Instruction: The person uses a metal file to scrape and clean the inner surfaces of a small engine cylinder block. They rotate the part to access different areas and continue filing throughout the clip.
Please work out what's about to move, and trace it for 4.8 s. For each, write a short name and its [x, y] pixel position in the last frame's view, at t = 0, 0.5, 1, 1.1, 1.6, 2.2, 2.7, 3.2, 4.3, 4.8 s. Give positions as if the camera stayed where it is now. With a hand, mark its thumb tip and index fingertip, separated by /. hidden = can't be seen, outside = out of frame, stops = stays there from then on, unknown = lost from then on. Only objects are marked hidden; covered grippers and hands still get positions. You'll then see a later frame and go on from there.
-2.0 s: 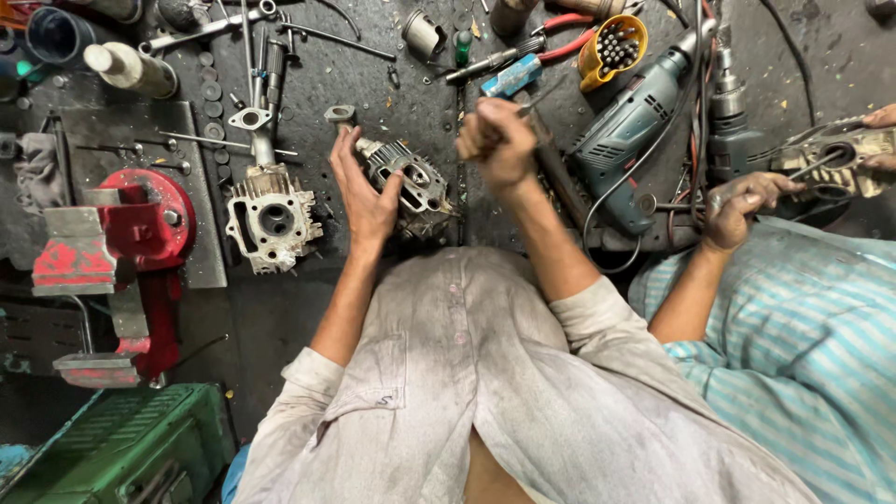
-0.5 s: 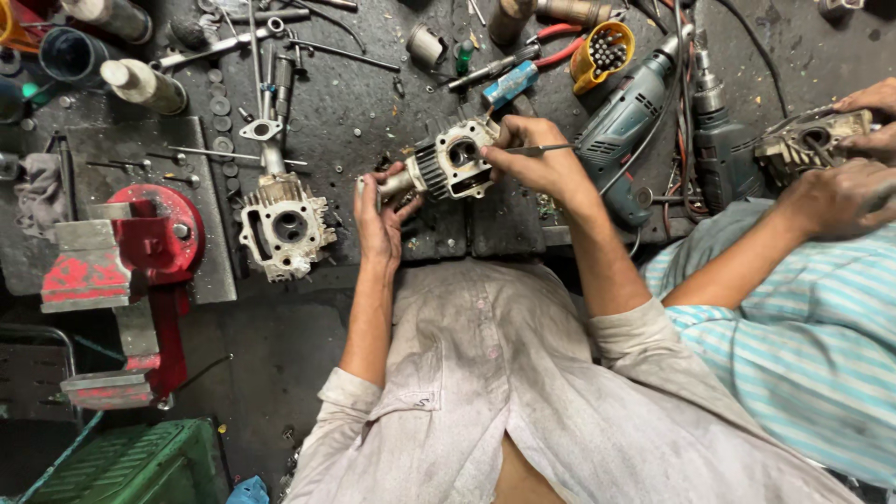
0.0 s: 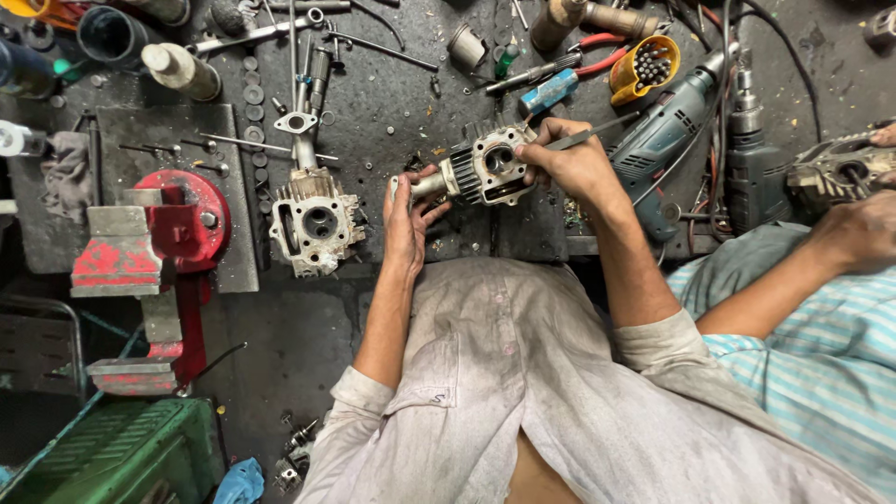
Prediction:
finned engine cylinder head with intake pipe: [490, 167] [494, 175] [496, 180] [497, 181] [499, 189] [501, 185] [491, 176] [483, 171] [400, 112] [407, 144]
thin metal file: [574, 139] [564, 141] [555, 128] [552, 127] [556, 145] [553, 150] [579, 140] [611, 152] [495, 176] [495, 174]
left hand: [400, 178]/[417, 177] [400, 183]/[411, 171] [376, 165]/[397, 155] [377, 163]/[398, 151] [387, 166]/[403, 156] [400, 153]/[413, 153] [393, 158]/[404, 161] [465, 209]/[428, 166] [412, 162]/[354, 109] [410, 207]/[355, 155]
right hand: [519, 148]/[534, 157] [567, 106]/[557, 138] [562, 86]/[562, 130] [560, 84]/[563, 129] [529, 128]/[539, 154] [557, 108]/[576, 144] [580, 107]/[595, 144] [602, 136]/[554, 156] [505, 203]/[507, 167] [492, 164]/[480, 161]

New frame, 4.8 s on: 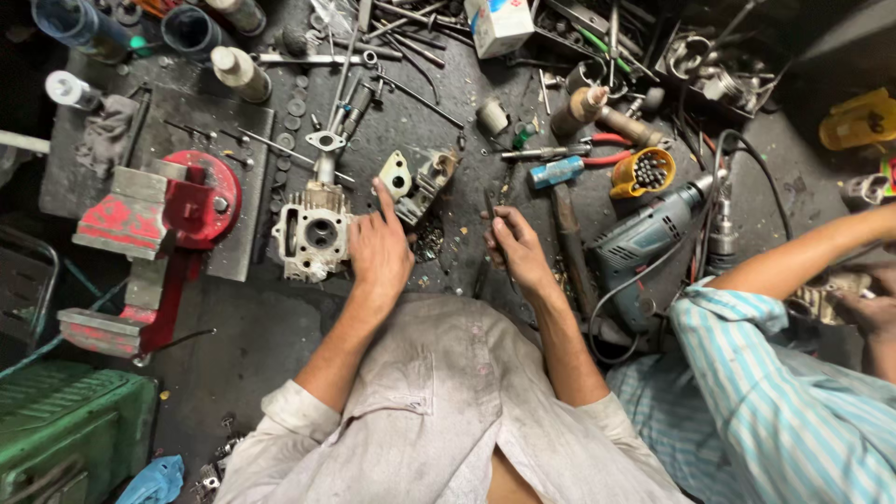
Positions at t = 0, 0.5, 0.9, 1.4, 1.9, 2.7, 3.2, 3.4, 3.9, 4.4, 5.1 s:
finned engine cylinder head with intake pipe: [421, 183] [428, 163] [425, 148] [427, 148] [429, 143] stops
thin metal file: [496, 231] [503, 213] [479, 196] [497, 186] [496, 178] [481, 161] [469, 153] [472, 151] hidden hidden hidden
left hand: [410, 241]/[372, 182] [436, 202]/[399, 147] [430, 182]/[395, 121] [430, 153]/[395, 117] [427, 143]/[397, 113] [423, 132]/[396, 104] [427, 129]/[397, 105] [428, 130]/[399, 105] [432, 128]/[401, 104] [429, 126]/[398, 105] [431, 131]/[398, 111]
right hand: [495, 221]/[485, 215] [493, 204]/[493, 197] [454, 185]/[460, 179] [459, 181]/[469, 174] [457, 172]/[466, 159] [450, 169]/[454, 151] [456, 166]/[457, 154] stops

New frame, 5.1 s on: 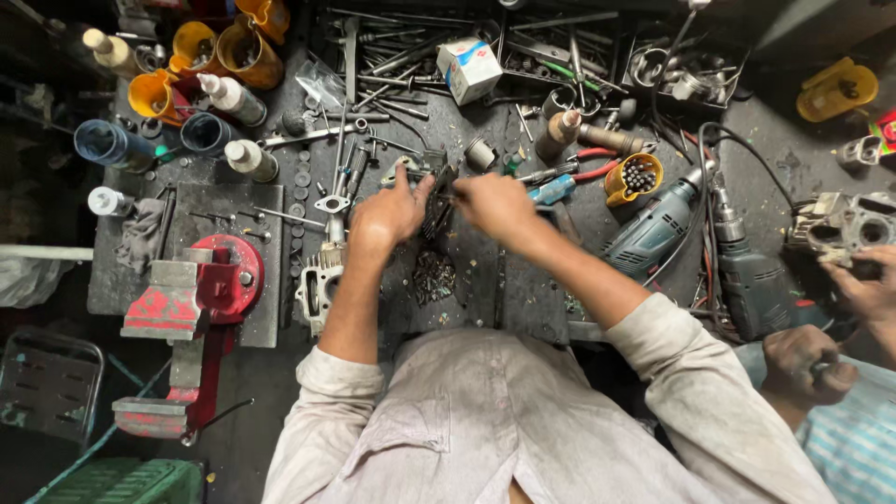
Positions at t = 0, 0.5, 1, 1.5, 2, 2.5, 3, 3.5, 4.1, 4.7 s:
thin metal file: hidden [471, 198] [496, 225] [474, 204] [478, 194] [483, 216] [507, 229] [481, 215] [473, 216] [481, 201]
left hand: [427, 178]/[395, 165] [433, 182]/[396, 170] [435, 190]/[397, 177] [434, 183]/[394, 171] [427, 176]/[391, 169] [440, 202]/[396, 183] [447, 210]/[398, 186] [446, 213]/[398, 188] [429, 208]/[391, 177] [422, 178]/[392, 154]
right hand: [460, 202]/[459, 193] [461, 199]/[465, 196] [480, 220]/[479, 209] [460, 203]/[472, 207] [462, 194]/[469, 190] [456, 213]/[472, 211] [465, 209]/[475, 203] [463, 211]/[476, 212] [453, 215]/[460, 217] [446, 199]/[455, 201]

